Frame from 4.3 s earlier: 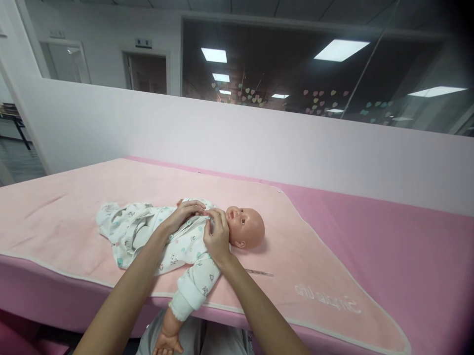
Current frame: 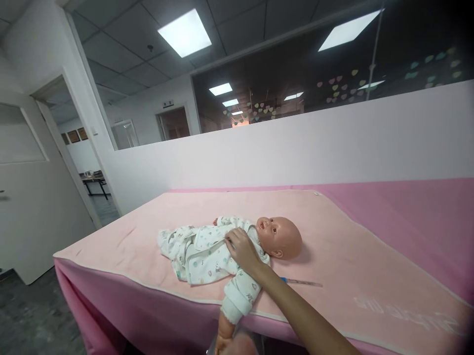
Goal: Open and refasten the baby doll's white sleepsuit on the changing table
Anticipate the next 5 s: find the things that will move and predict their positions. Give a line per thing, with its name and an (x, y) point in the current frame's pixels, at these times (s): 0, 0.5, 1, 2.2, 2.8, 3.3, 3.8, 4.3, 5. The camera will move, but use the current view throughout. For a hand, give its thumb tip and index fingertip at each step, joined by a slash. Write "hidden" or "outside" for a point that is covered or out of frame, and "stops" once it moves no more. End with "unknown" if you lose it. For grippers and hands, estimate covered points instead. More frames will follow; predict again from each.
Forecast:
right hand: (227, 239)/(226, 243) (230, 239)/(227, 239) (230, 240)/(227, 240) (229, 239)/(225, 238) (229, 239)/(225, 237) (229, 238)/(225, 237) (226, 241)/(226, 240) (209, 254)/(209, 249) (210, 244)/(212, 245)

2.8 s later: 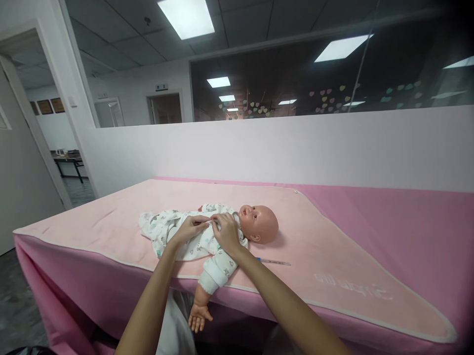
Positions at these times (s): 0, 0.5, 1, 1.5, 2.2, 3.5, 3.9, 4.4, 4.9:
left hand: (210, 224)/(214, 219) (209, 222)/(213, 220) (208, 222)/(210, 221) (179, 217)/(183, 216) (189, 223)/(193, 223) (188, 225)/(191, 217) (188, 226)/(193, 218) (188, 226)/(193, 219) (192, 227)/(195, 220)
right hand: (214, 221)/(210, 219) (214, 220)/(210, 219) (211, 223)/(210, 222) (193, 233)/(193, 229) (195, 224)/(196, 226) stops

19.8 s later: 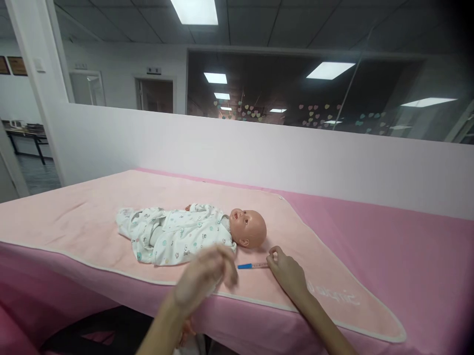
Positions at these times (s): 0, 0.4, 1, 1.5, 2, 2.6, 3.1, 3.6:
right hand: (273, 256)/(271, 256) (262, 244)/(260, 242) (217, 221)/(212, 218) (217, 225)/(211, 217) (217, 220)/(212, 214) (212, 224)/(203, 215) (202, 227)/(199, 223) (205, 223)/(202, 224)

